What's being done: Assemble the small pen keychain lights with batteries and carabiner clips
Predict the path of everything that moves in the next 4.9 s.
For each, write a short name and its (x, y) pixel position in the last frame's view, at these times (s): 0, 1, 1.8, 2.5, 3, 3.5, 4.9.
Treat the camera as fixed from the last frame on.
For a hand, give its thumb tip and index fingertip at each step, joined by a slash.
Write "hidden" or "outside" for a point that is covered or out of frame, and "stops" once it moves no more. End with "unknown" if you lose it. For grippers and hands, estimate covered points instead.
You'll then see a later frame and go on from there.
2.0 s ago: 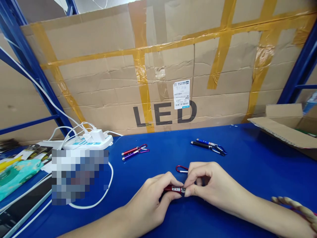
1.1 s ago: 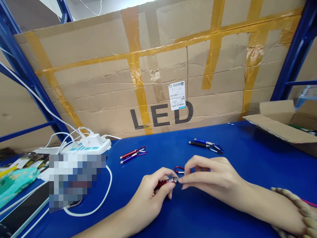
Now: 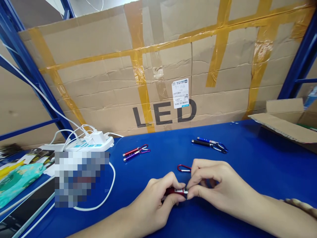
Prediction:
red pen keychain light: (175, 192) (175, 184) (178, 194) (179, 195) (163, 172) (166, 176) (175, 187)
left hand: (182, 194)/(178, 198) (180, 185)/(189, 191) (181, 195)/(180, 201) (183, 196)/(178, 207) (170, 169)/(173, 171) (176, 174)/(178, 180) (180, 187)/(185, 191)
right hand: (182, 187)/(189, 195) (197, 174)/(188, 181) (198, 186)/(190, 189) (188, 191)/(189, 207) (187, 171)/(184, 165) (189, 173)/(177, 169) (190, 180)/(188, 186)

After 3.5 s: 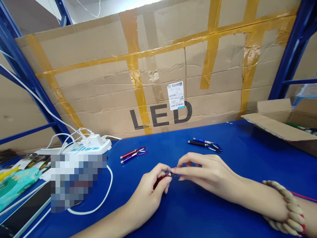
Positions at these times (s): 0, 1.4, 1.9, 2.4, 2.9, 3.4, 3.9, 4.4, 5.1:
red pen keychain light: (162, 177) (170, 188) (170, 192) (170, 189) (171, 192) (173, 197) (171, 187) (168, 186) (172, 194)
left hand: (171, 175)/(174, 180) (176, 187)/(180, 191) (176, 193)/(173, 200) (175, 190)/(179, 192) (177, 194)/(177, 197) (177, 196)/(178, 204) (174, 188)/(181, 190) (174, 186)/(177, 187) (176, 194)/(180, 198)
right hand: (184, 173)/(172, 169) (184, 180)/(183, 186) (183, 184)/(184, 192) (179, 186)/(181, 188) (183, 187)/(186, 192) (181, 193)/(187, 209) (177, 186)/(183, 196) (187, 178)/(181, 184) (177, 191)/(182, 195)

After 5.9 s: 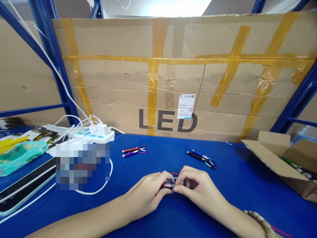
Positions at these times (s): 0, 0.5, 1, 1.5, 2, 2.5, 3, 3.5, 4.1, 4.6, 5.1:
red pen keychain light: (166, 185) (174, 180) (177, 159) (163, 160) (160, 161) (159, 161) (161, 162) (162, 164) (167, 170) (173, 175) (169, 166)
red carabiner clip: (175, 175) (175, 175) (175, 175) (175, 175) (174, 172) (173, 169) (172, 166) (174, 165) (176, 168) (178, 161) (176, 157)
left hand: (170, 189)/(175, 187) (170, 181)/(171, 183) (172, 165)/(177, 164) (168, 157)/(167, 166) (167, 166)/(163, 166) (167, 163)/(163, 165) (175, 158)/(165, 166) (172, 163)/(166, 170) (175, 167)/(168, 174) (178, 174)/(177, 184) (173, 166)/(174, 173)
right hand: (171, 186)/(176, 189) (180, 178)/(183, 189) (177, 149)/(189, 169) (174, 163)/(176, 164) (171, 170)/(169, 174) (175, 168)/(165, 165) (179, 170)/(172, 171) (179, 173)/(168, 165) (181, 173)/(173, 173) (184, 170)/(175, 159) (181, 168)/(173, 157)

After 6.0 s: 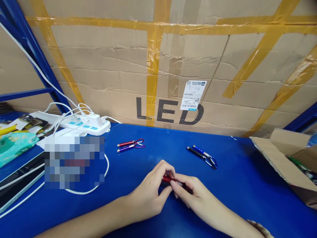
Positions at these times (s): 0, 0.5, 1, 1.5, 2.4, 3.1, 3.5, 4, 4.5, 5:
red pen keychain light: (171, 180) (177, 178) (177, 177) (179, 180) (178, 180) (176, 177) (177, 180) (176, 178) (185, 160) (196, 156)
purple pen keychain light: (126, 149) (126, 149) (126, 149) (126, 149) (126, 149) (126, 149) (126, 149) (126, 149) (139, 156) (153, 165)
left hand: (168, 183)/(173, 180) (174, 187)/(175, 171) (159, 163)/(167, 156) (159, 163)/(166, 158) (160, 165)/(167, 160) (160, 165)/(167, 160) (161, 165)/(167, 161) (161, 164)/(168, 162) (130, 152)/(135, 147) (123, 148)/(128, 148)
right hand: (169, 181)/(165, 191) (172, 174)/(169, 186) (171, 173)/(168, 183) (170, 177)/(169, 184) (169, 179)/(166, 182) (172, 174)/(164, 175) (169, 181)/(167, 184) (171, 178)/(166, 177) (188, 160)/(183, 157) (196, 156)/(191, 153)

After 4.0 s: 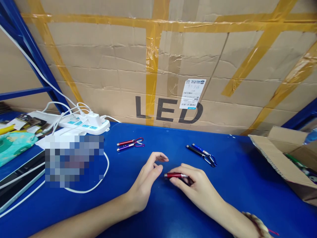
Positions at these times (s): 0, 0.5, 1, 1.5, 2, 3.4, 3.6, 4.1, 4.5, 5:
red pen keychain light: (176, 176) (185, 158) (195, 154) stops
purple pen keychain light: (126, 148) (138, 156) (153, 166) (170, 179) (172, 171) (177, 178) stops
left hand: (161, 163)/(167, 161) (130, 151)/(134, 146) (123, 147)/(128, 147) (167, 176)/(170, 174) (168, 161)/(169, 165) (159, 154)/(162, 159) (162, 158)/(166, 164) stops
right hand: (170, 176)/(166, 175) (187, 159)/(183, 156) (196, 154)/(190, 152) (171, 177)/(163, 164) (175, 170)/(168, 164) (167, 176)/(171, 182) (167, 177)/(169, 182) (168, 177)/(164, 176) stops

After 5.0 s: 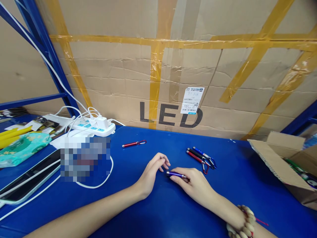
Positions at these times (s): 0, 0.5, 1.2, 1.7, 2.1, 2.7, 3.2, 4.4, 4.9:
purple pen keychain light: (176, 175) (176, 176) (176, 177) (175, 175) (183, 165) (190, 159) (194, 159) stops
red pen keychain light with clip: (130, 145) (130, 145) (130, 145) (130, 145) (129, 146) (165, 163) (175, 169) (177, 170) (177, 171)
left hand: (164, 157)/(168, 164) (164, 157)/(169, 164) (164, 157)/(169, 164) (163, 157)/(167, 163) (137, 150)/(142, 143) (159, 161)/(161, 161) (168, 167)/(171, 169) (157, 148)/(159, 153) (158, 148)/(160, 154)
right hand: (170, 175)/(166, 176) (168, 178)/(165, 177) (169, 179)/(164, 175) (171, 174)/(164, 175) (184, 165)/(181, 163) (185, 158)/(180, 152) (172, 169)/(169, 171) stops

